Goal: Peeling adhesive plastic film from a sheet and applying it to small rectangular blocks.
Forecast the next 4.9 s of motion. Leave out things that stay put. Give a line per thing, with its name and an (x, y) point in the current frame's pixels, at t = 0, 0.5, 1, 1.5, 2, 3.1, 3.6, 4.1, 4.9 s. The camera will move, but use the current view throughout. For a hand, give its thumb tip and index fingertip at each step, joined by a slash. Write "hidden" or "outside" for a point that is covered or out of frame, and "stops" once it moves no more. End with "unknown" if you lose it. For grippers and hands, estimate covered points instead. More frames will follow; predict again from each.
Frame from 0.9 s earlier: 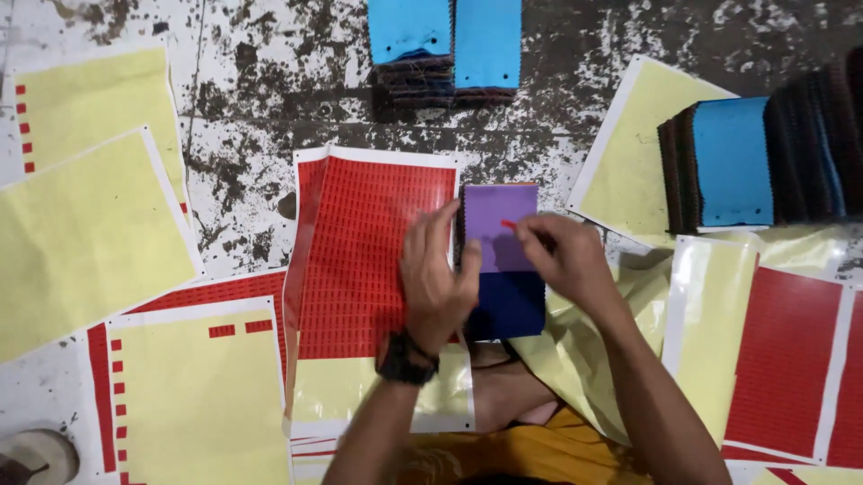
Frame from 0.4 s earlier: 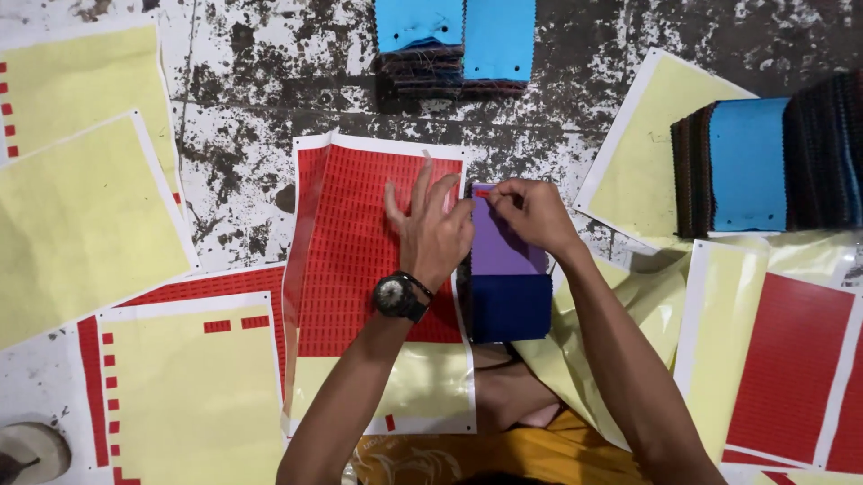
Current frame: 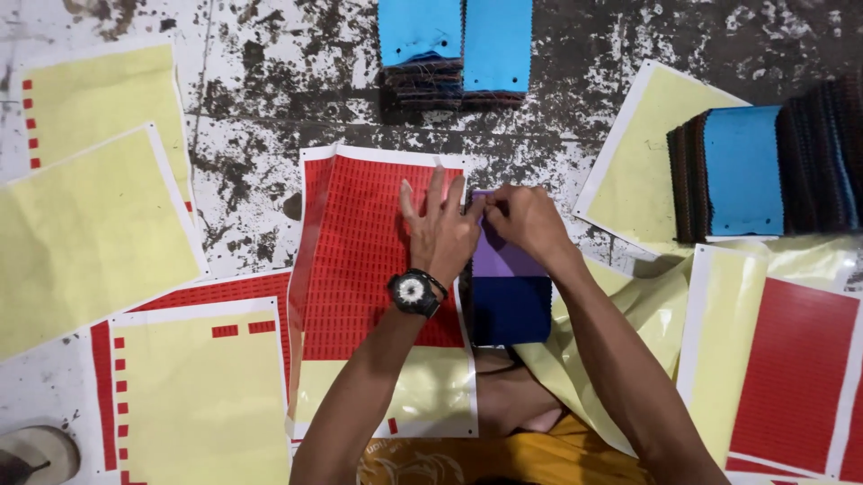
small red sticker: hidden (448, 199) (480, 205) (484, 198) hidden hidden hidden hidden hidden
small red sticker: hidden hidden hidden hidden hidden hidden hidden (444, 203) (483, 212)
left hand: (471, 212)/(479, 202) (457, 215)/(461, 176) (466, 222)/(480, 181) (452, 215)/(471, 204) (458, 217)/(475, 199) (449, 220)/(466, 199) (456, 215)/(474, 206) (440, 217)/(458, 198) (477, 220)/(490, 194)
right hand: (489, 216)/(488, 207) (491, 203)/(493, 205) (493, 216)/(491, 211) (498, 204)/(492, 203) (504, 203)/(498, 184) (495, 205)/(489, 205) (500, 210)/(491, 190) (502, 200)/(507, 209) (497, 216)/(492, 219)

